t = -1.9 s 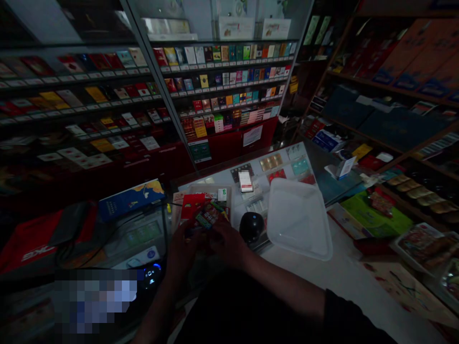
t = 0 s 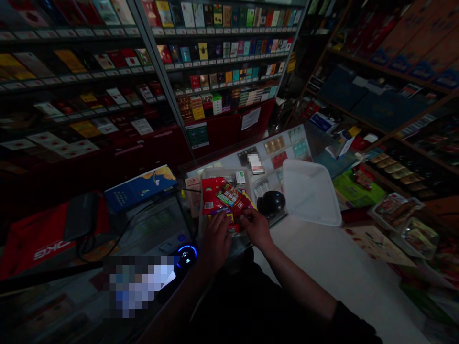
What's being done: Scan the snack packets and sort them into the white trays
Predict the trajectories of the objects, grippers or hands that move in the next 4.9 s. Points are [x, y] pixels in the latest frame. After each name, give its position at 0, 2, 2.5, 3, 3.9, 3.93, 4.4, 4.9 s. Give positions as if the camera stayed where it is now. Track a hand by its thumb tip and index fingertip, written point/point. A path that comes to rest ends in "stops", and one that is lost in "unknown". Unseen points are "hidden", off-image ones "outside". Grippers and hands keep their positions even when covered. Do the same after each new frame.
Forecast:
small white and green box: [240, 177] [243, 171] [257, 161] [274, 163] [284, 170] stops
left hand: [229, 233]/[232, 218] [243, 184]/[247, 173] [250, 177]/[257, 162] [267, 178]/[273, 164] [274, 186]/[277, 167] stops

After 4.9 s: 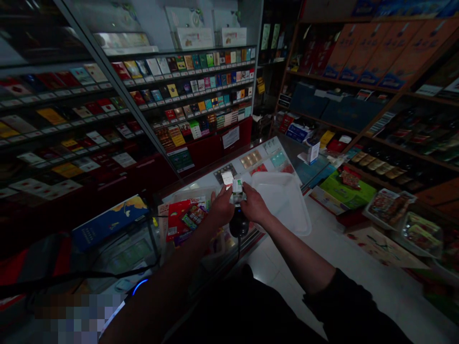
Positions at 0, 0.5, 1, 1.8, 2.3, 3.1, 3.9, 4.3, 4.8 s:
small white and green box: [238, 188] [242, 184] [241, 188] [271, 178] [285, 178] [287, 182] stops
left hand: [230, 207]/[234, 186] [236, 201]/[240, 182] [234, 204]/[240, 185] [265, 193]/[272, 174] [281, 190]/[287, 173] unknown
right hand: [244, 202]/[241, 183] [250, 197]/[246, 179] [247, 200]/[244, 182] [274, 188]/[277, 173] [287, 185]/[289, 175] [286, 190]/[291, 181] [247, 203]/[246, 192] [201, 222]/[197, 214] [196, 218]/[194, 211]

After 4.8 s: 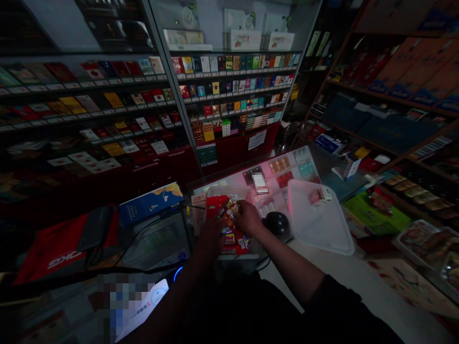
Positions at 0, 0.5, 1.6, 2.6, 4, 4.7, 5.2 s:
flat dark red snack packet: [229, 209] [224, 221] [265, 204] [295, 199] [294, 201] [317, 207] [315, 216]
left hand: [222, 235]/[229, 224] [213, 212]/[218, 213] [258, 206]/[253, 199] [279, 198]/[278, 200] [275, 199]/[275, 201] [299, 200]/[298, 202] [290, 200]/[291, 198]
right hand: [238, 214]/[235, 206] [237, 218]/[236, 221] [279, 198]/[278, 186] [310, 202]/[309, 200] [308, 203]/[307, 205] [332, 212]/[329, 212] [321, 206]/[320, 203]

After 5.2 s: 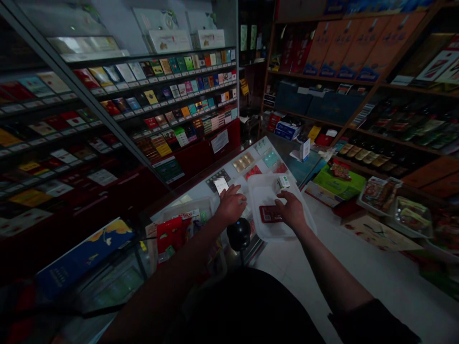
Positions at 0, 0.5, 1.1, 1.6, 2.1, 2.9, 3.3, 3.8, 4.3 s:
purple snack stick: hidden hidden [194, 247] [193, 248] [192, 247] [203, 230] [220, 212] [228, 209] [228, 210]
right hand: [277, 200]/[277, 196] [237, 203]/[235, 199] [205, 247]/[202, 240] [205, 248]/[200, 242] [208, 242]/[205, 242] [222, 218]/[220, 221] [239, 204]/[237, 207] [246, 207]/[245, 211] [246, 211]/[245, 213]

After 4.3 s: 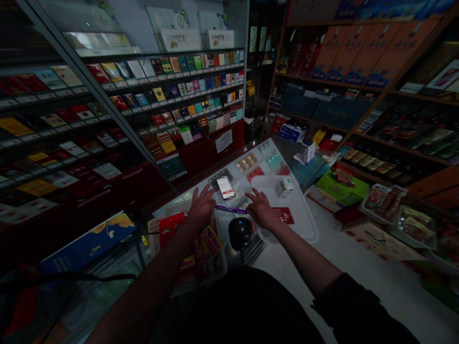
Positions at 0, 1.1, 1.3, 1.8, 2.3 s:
purple snack stick: [231, 209] [269, 207] [279, 208] [281, 213] [272, 224]
left hand: [212, 206]/[214, 210] [249, 206]/[249, 209] [256, 209]/[257, 212] [263, 212]/[265, 213] [251, 216]/[252, 215]
right hand: [248, 211]/[247, 214] [284, 209]/[281, 209] [291, 214]/[287, 211] [293, 215]/[290, 216] [272, 211]/[271, 210]

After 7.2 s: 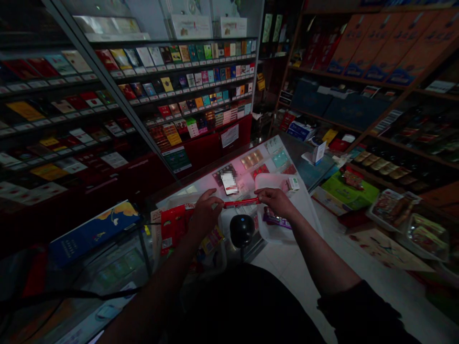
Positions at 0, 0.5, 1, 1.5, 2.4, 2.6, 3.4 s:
red snack stick: [241, 203] [249, 202] [249, 205] [257, 203] [285, 218] [279, 228] [279, 228]
left hand: [221, 203]/[223, 207] [229, 203]/[232, 206] [231, 205]/[232, 209] [240, 202]/[239, 207] [268, 221]/[271, 222] [270, 221]/[272, 222] [207, 223]/[208, 218]
right hand: [259, 198]/[259, 202] [267, 197]/[266, 202] [269, 203]/[266, 204] [278, 201]/[275, 203] [304, 212]/[301, 214] [303, 214]/[299, 214] [273, 210]/[270, 210]

